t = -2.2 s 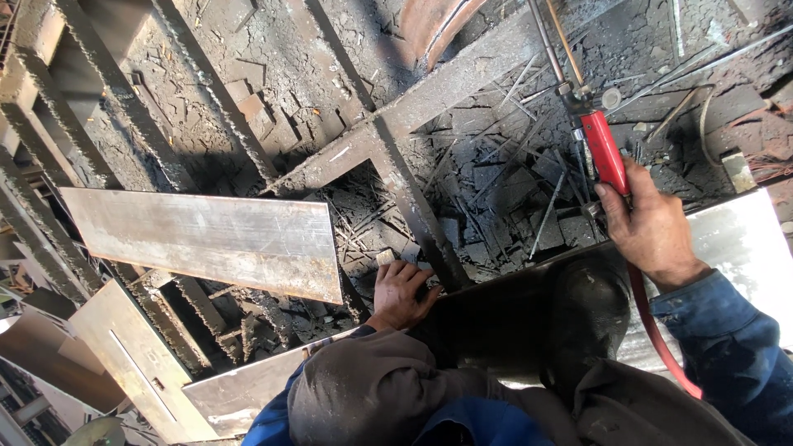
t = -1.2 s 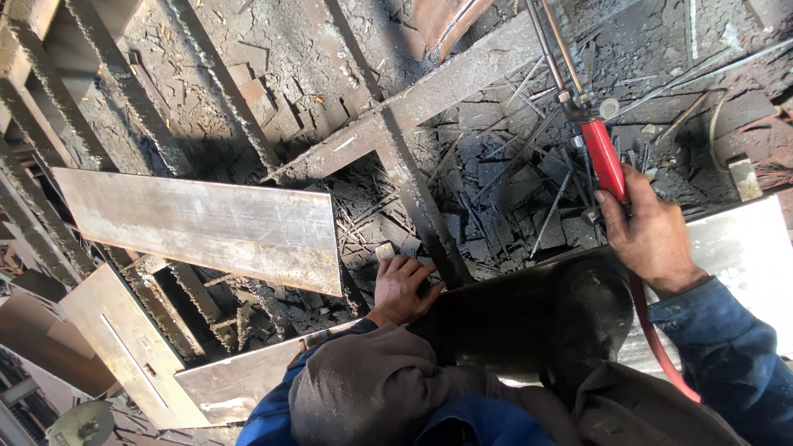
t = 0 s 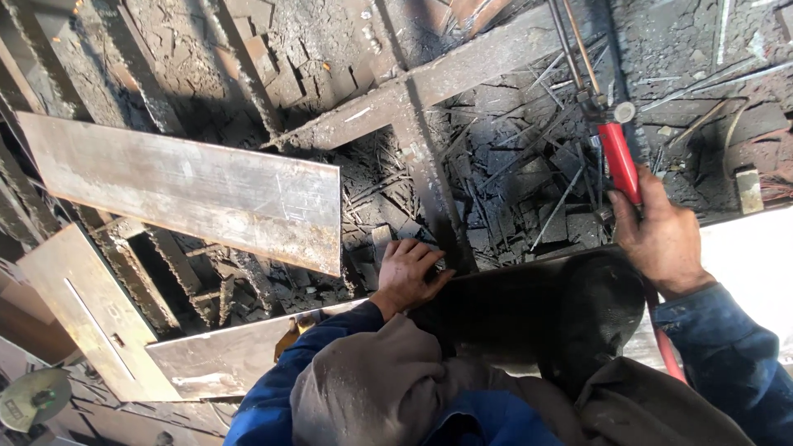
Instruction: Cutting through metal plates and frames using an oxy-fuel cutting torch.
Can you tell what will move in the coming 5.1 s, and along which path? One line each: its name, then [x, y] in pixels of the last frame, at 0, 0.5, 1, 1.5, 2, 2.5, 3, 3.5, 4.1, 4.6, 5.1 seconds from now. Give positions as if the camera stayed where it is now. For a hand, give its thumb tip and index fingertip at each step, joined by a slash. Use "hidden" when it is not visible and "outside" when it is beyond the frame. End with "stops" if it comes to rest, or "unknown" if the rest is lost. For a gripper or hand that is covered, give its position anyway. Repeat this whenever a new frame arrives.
red-handled cutting torch: [608, 129] [592, 153] [616, 181] [612, 148] [601, 133] [588, 126] [580, 121] [583, 124] [591, 123] [599, 122] [590, 118]
right hand: [612, 198]/[637, 166] [614, 224]/[583, 226] [628, 257]/[582, 252] [600, 217]/[618, 219] [601, 203]/[620, 198] [596, 194]/[616, 194] [589, 191]/[608, 190] [587, 195]/[604, 193] [592, 196]/[611, 193] [600, 195]/[619, 193] [595, 193]/[612, 193]

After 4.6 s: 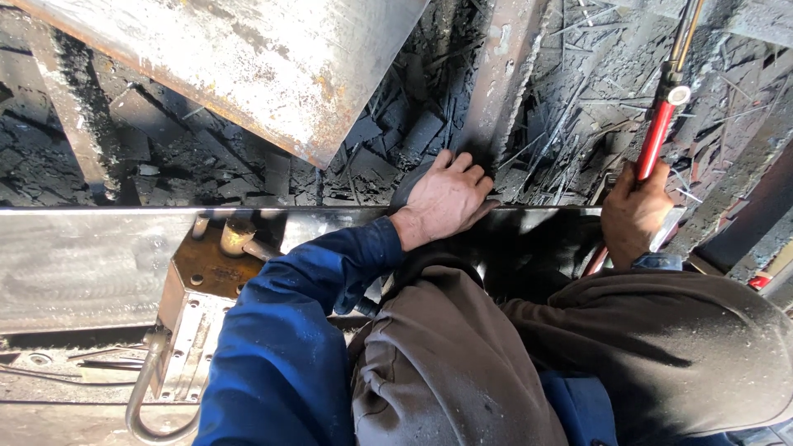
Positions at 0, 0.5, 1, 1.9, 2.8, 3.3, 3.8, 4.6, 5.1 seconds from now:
red-handled cutting torch: [667, 105] [661, 99] [655, 97] [652, 94] [662, 94] [647, 119] [661, 114] [690, 78] [688, 85]
right hand: [629, 164]/[641, 167] [625, 161]/[636, 165] [622, 160]/[633, 159] [624, 158]/[634, 156] [625, 159]/[636, 162] [618, 175]/[634, 176] [645, 177]/[659, 182] [688, 158]/[714, 159] [686, 162]/[710, 157]

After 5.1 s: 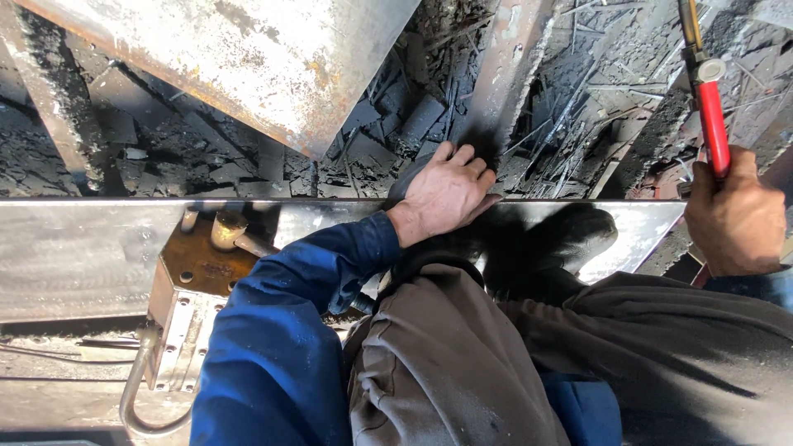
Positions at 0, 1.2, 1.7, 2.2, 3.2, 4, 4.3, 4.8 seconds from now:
red-handled cutting torch: [706, 84] [717, 94] [722, 96] [724, 98] [732, 106] [734, 110] [737, 113] [740, 115]
right hand: [700, 164]/[725, 159] [705, 173]/[732, 171] [707, 175]/[734, 176] [706, 177]/[733, 178] [713, 184]/[738, 182] [719, 203]/[737, 197] stops

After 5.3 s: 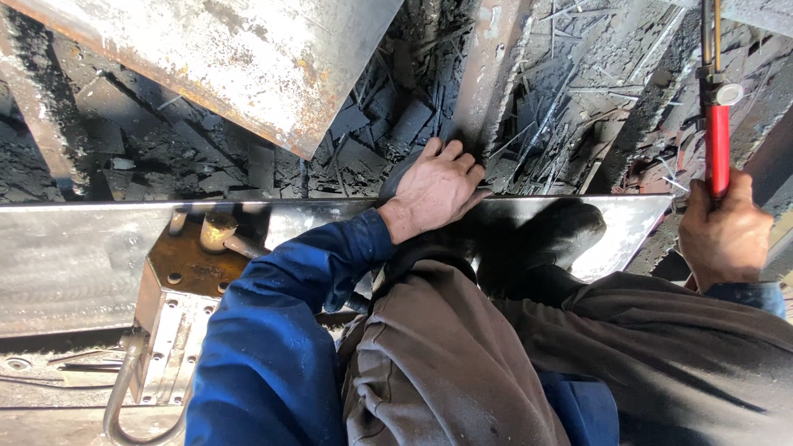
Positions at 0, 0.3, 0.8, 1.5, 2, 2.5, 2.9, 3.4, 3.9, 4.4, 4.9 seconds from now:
red-handled cutting torch: [720, 107] [719, 108] [717, 110] [714, 108] [697, 115] [672, 119] [659, 128] [640, 129] [638, 128] [623, 132] [625, 133]
left hand: [484, 197]/[469, 182] [484, 197]/[469, 182] [482, 198]/[467, 182] [479, 193]/[462, 181] [477, 190]/[462, 174] [472, 187]/[458, 169] [471, 186]/[460, 167] [473, 184]/[462, 164] [472, 182]/[462, 162] [459, 181]/[448, 164] [460, 183]/[450, 164]
right hand: [703, 196]/[719, 192] [703, 196]/[717, 195] [696, 185]/[716, 189] [694, 183]/[711, 186] [675, 186]/[691, 186] [654, 189]/[668, 184] [640, 191]/[649, 192] [624, 190]/[630, 186] [621, 188]/[625, 184] [604, 191]/[609, 189] [604, 190]/[607, 191]

